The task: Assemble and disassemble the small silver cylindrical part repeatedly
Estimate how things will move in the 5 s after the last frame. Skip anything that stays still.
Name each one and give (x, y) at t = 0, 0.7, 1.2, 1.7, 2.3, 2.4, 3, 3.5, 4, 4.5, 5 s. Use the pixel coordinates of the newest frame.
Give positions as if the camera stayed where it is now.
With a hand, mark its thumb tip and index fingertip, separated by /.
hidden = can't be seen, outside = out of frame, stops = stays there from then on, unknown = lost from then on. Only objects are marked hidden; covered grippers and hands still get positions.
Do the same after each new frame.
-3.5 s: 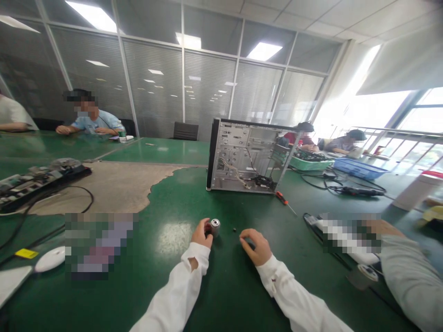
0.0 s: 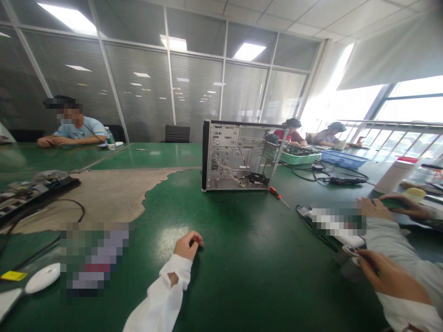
silver cylindrical part: (344, 255) (344, 255) (303, 242) (269, 231) (216, 231) (216, 231) (216, 227) (219, 229) (217, 233) (221, 238) (227, 223)
left hand: (194, 245)/(201, 242) (194, 244)/(201, 242) (194, 244)/(201, 242) (194, 243)/(200, 241) (201, 237)/(203, 227) (209, 237)/(209, 223) (217, 232)/(216, 224) (215, 227)/(211, 221) (214, 227)/(216, 224) (219, 228)/(220, 230) (217, 231)/(218, 226)

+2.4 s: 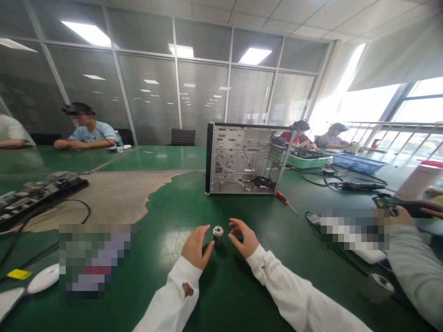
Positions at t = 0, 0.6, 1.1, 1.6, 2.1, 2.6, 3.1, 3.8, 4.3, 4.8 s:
silver cylindrical part: (218, 236) (219, 232) (222, 235) (220, 239) (224, 245) (230, 229) (230, 233) (226, 236) (226, 238) (229, 226)
left hand: (211, 243)/(211, 228) (220, 238)/(219, 229) (218, 233)/(214, 225) (216, 232)/(218, 229) (221, 233)/(222, 235) (219, 237)/(221, 231) (231, 250)/(222, 225) (227, 242)/(222, 232) (227, 243)/(222, 235) (226, 245)/(220, 226)
right hand: (232, 236)/(230, 219) (231, 235)/(228, 224) (231, 244)/(227, 223) (231, 250)/(227, 222) (232, 251)/(224, 231) (232, 236)/(234, 218) (230, 235)/(231, 225) (234, 242)/(231, 222) (233, 248)/(229, 231) (235, 230)/(238, 221)

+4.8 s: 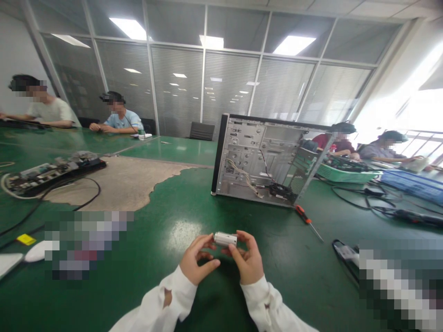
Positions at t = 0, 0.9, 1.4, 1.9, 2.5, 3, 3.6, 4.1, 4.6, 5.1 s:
silver cylindrical part: (226, 240) (217, 249) (213, 244) (229, 254) (223, 254) (220, 260) (218, 251) (220, 254) (222, 250) (225, 246)
left hand: (217, 262)/(215, 236) (214, 251)/(214, 241) (206, 235)/(220, 249) (216, 245)/(219, 255) (210, 246)/(208, 244) (217, 268)/(220, 242) (216, 268)/(220, 237) (215, 260)/(221, 243) (211, 261)/(213, 233) (209, 254)/(212, 245)
right hand: (232, 246)/(238, 234) (229, 251)/(228, 238) (223, 267)/(226, 238) (225, 257)/(232, 236) (220, 263)/(226, 240) (224, 267)/(219, 246) (223, 260)/(225, 235) (216, 271)/(218, 243) (219, 265)/(222, 245) (225, 254)/(229, 235)

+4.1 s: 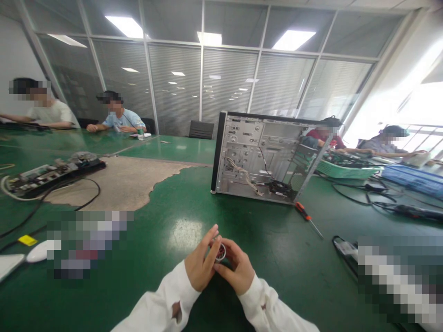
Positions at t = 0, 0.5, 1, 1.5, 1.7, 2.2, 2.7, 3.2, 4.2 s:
silver cylindrical part: (219, 252) (221, 248) (224, 244) (216, 249) (213, 245) (211, 247) (206, 248) (194, 244) (194, 241)
left hand: (214, 258)/(220, 241) (210, 259)/(212, 231) (208, 252)/(211, 243) (207, 252)/(214, 246) (208, 256)/(213, 237) (208, 261)/(208, 233) (207, 261)/(207, 235) (193, 254)/(192, 232) (195, 253)/(193, 233)
right hand: (215, 268)/(217, 241) (218, 263)/(221, 243) (224, 252)/(228, 233) (213, 262)/(217, 242) (216, 260)/(213, 236) (218, 251)/(213, 241) (210, 246)/(209, 243) (238, 251)/(236, 250) (263, 279)/(259, 263)

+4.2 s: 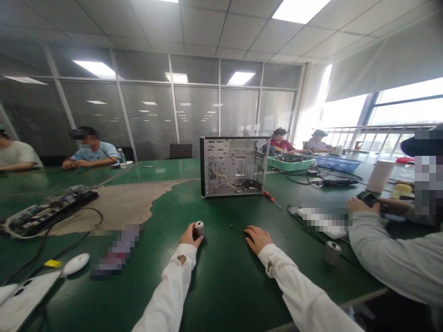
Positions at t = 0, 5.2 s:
silver cylindrical part: (199, 230) (322, 240)
left hand: (200, 238)/(197, 224) (199, 244)/(208, 245)
right hand: (248, 238)/(244, 232) (322, 245)/(319, 230)

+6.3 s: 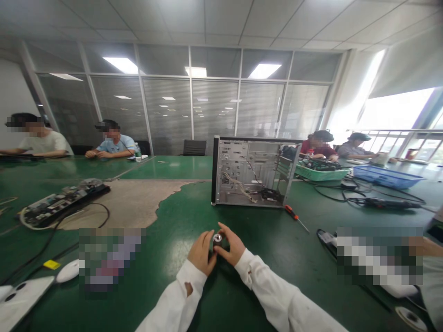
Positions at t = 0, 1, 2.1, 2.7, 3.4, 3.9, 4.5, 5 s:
silver cylindrical part: (217, 241) (212, 235) (221, 242) (225, 232) (226, 237) stops
left hand: (214, 253)/(215, 232) (214, 236)/(206, 226) (215, 231)/(215, 238) (216, 239)/(214, 230) (225, 251)/(217, 228) (226, 252)/(221, 235) (224, 244)/(221, 234) (226, 247)/(226, 233)
right hand: (218, 248)/(218, 225) (224, 244)/(223, 230) (224, 248)/(220, 232) (227, 238)/(231, 224) (229, 233)/(224, 233) (228, 234)/(222, 231) (229, 230)/(223, 239) (228, 230)/(224, 239)

